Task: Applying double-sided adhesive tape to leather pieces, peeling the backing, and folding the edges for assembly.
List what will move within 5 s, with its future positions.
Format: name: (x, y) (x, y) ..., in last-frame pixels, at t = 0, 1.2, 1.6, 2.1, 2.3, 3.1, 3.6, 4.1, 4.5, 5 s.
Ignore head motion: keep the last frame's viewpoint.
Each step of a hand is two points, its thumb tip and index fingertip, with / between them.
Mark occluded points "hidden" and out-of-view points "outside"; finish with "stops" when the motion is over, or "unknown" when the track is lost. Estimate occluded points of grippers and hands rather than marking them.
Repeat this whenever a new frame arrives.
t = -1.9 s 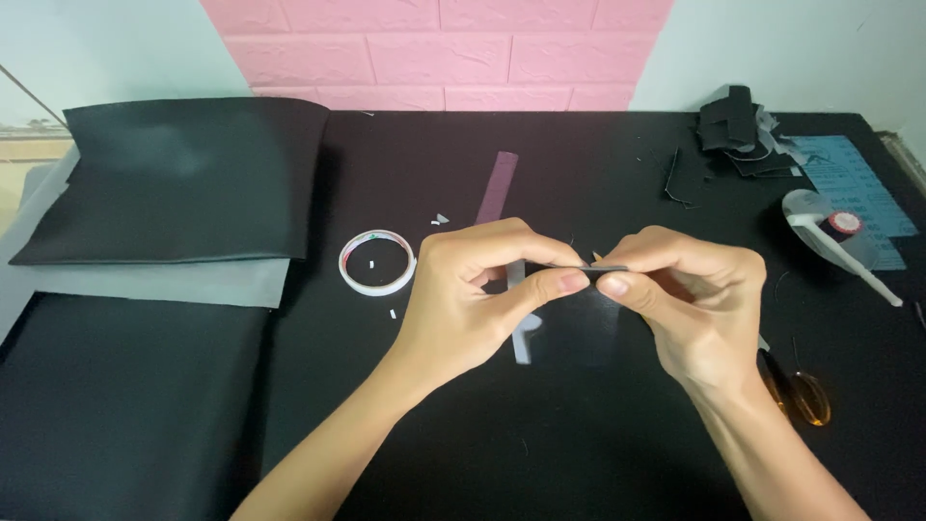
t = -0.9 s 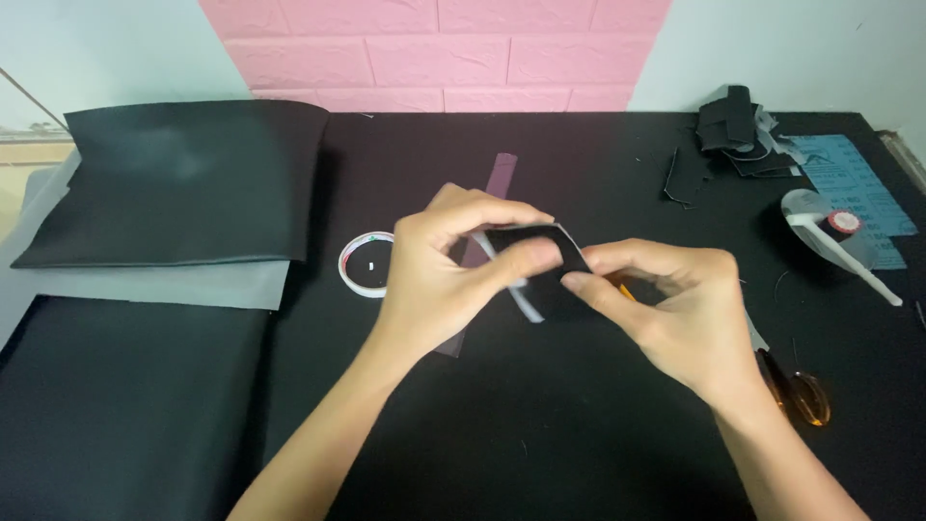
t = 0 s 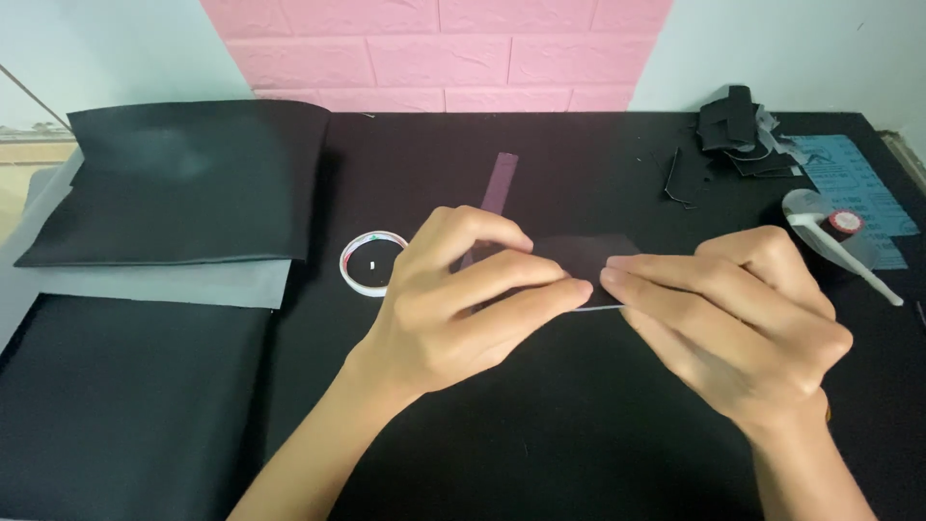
black leather card holder with grey notched edge: (582, 274) (607, 263) (576, 280) (580, 258) (558, 239) (568, 228) (569, 224) (549, 232) (549, 235) (559, 215)
left hand: (573, 275)/(577, 290) (552, 286)/(552, 285) (547, 260)/(555, 248) (527, 239)/(529, 245) (523, 236)/(490, 264) (520, 241)/(498, 267) (520, 234)/(504, 244) (527, 250)/(527, 223) (513, 228)/(524, 226) (486, 199)/(511, 219)
right hand: (613, 264)/(614, 279) (671, 250)/(683, 266) (635, 268)/(645, 252) (645, 212)/(629, 212) (602, 256)/(603, 247) (612, 223)/(619, 252) (610, 223)/(630, 256) (603, 240)/(587, 243) (601, 249)/(595, 228) (618, 229)/(617, 210)

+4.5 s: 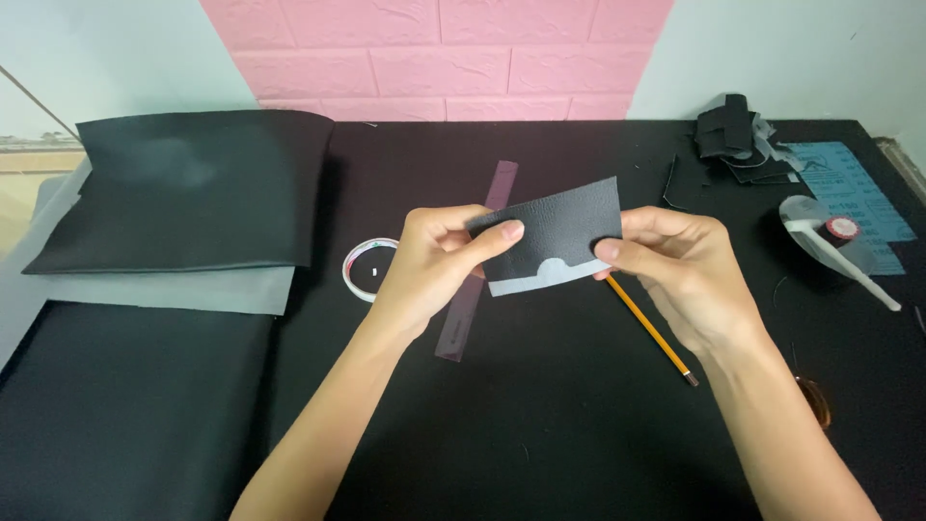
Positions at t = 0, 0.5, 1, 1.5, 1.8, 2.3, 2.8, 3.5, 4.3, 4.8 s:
black leather card holder with grey notched edge: (548, 239) (558, 219) (557, 278) (563, 321) (563, 318) (560, 317) (558, 321) (552, 316) (549, 290) (530, 347)
scissors with amber handles: (791, 376) (791, 376) (791, 376) (791, 376) (791, 376) (791, 376) (791, 376) (761, 363) (739, 361) (583, 431)
left hand: (513, 232)/(524, 230) (487, 205)/(512, 223) (504, 288)/(525, 285) (542, 344)/(552, 338) (543, 334)/(547, 335) (536, 341)/(541, 342) (515, 349)/(525, 341) (563, 343)/(580, 304) (556, 260)/(546, 223) (573, 308)/(566, 306)
right hand: (600, 252)/(594, 233) (616, 233)/(615, 215) (614, 274)/(579, 273) (606, 328)/(577, 329) (593, 330)/(573, 333) (597, 336)/(577, 339) (620, 341)/(599, 344) (771, 402)/(795, 378) (731, 390)/(698, 345) (624, 467)/(594, 388)

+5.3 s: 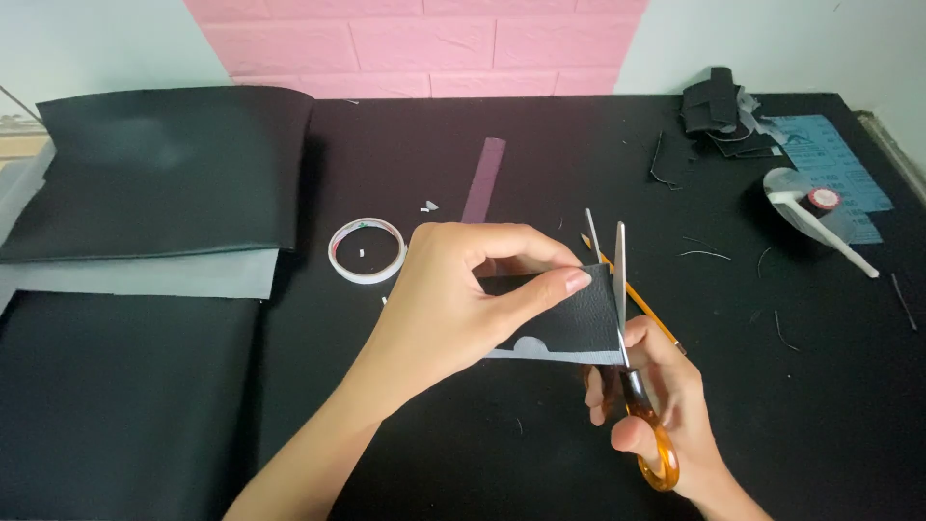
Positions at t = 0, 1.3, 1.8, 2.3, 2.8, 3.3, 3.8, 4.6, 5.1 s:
black leather card holder with grey notched edge: (547, 316) (555, 326) (554, 336) (563, 339) (554, 304) (539, 239) (556, 265) (519, 234) (534, 209)
scissors with amber handles: (625, 362) (629, 365) (629, 367) (634, 366) (722, 261) (723, 277) (727, 280) (746, 293) (746, 293)
left hand: (581, 279)/(583, 283) (587, 282)/(590, 292) (587, 286)/(593, 295) (592, 290)/(599, 297) (577, 264)/(585, 265) (527, 220)/(523, 176) (557, 233)/(551, 211) (503, 214)/(504, 198) (482, 192)/(486, 183)
right hand: (624, 432)/(598, 360) (618, 434)/(613, 375) (628, 442)/(619, 376) (630, 436)/(621, 374) (676, 296)/(705, 279) (739, 304)/(746, 271) (671, 247)/(662, 201) (572, 228)/(560, 203) (587, 202)/(568, 196)

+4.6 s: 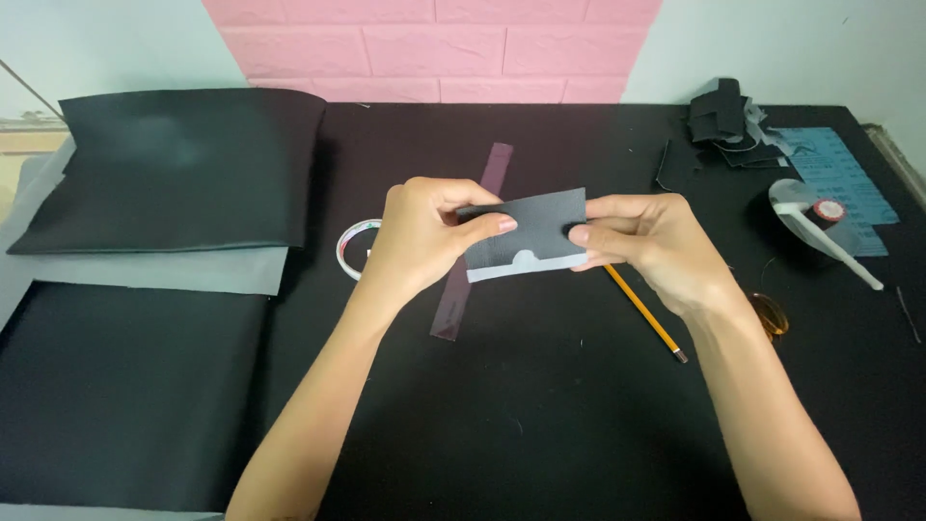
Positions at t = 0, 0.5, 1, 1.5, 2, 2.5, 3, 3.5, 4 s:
black leather card holder with grey notched edge: (525, 236) (541, 213) (545, 204) (551, 204) (557, 213) (530, 234) (536, 211) (541, 217) (534, 225)
left hand: (510, 216)/(512, 201) (490, 194)/(494, 186) (497, 215)/(501, 203) (504, 221)/(505, 205) (510, 209)/(511, 190) (535, 226)/(527, 158) (529, 210)/(518, 191) (534, 200)/(526, 191) (534, 194)/(524, 193)
right hand: (577, 232)/(566, 208) (593, 207)/(575, 200) (601, 204)/(593, 190) (604, 189)/(596, 191) (613, 188)/(604, 183) (540, 251)/(541, 229) (561, 216)/(551, 213) (569, 207)/(553, 207) (551, 224)/(548, 228)

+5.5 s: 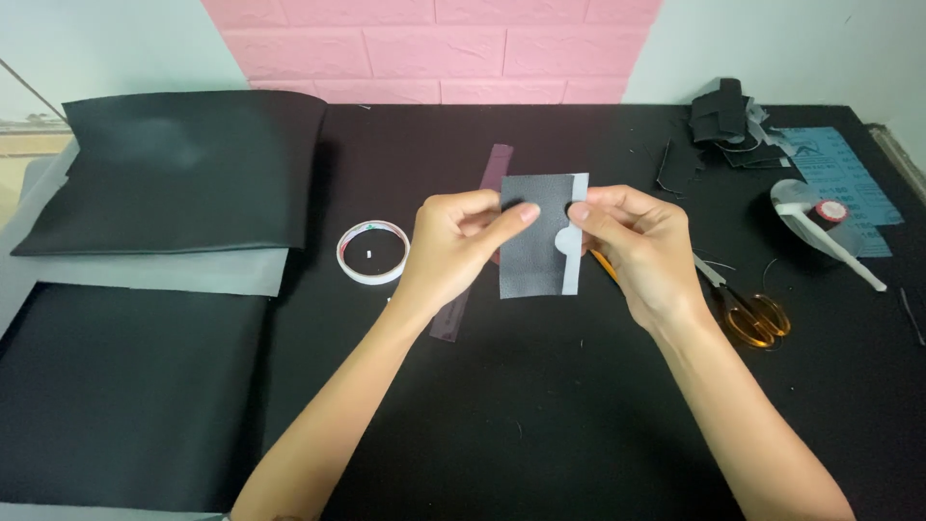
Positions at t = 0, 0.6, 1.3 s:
black leather card holder with grey notched edge: (543, 236) (533, 239) (570, 209)
right hand: (573, 208)/(566, 203) (570, 211)/(562, 206) (595, 197)/(602, 192)

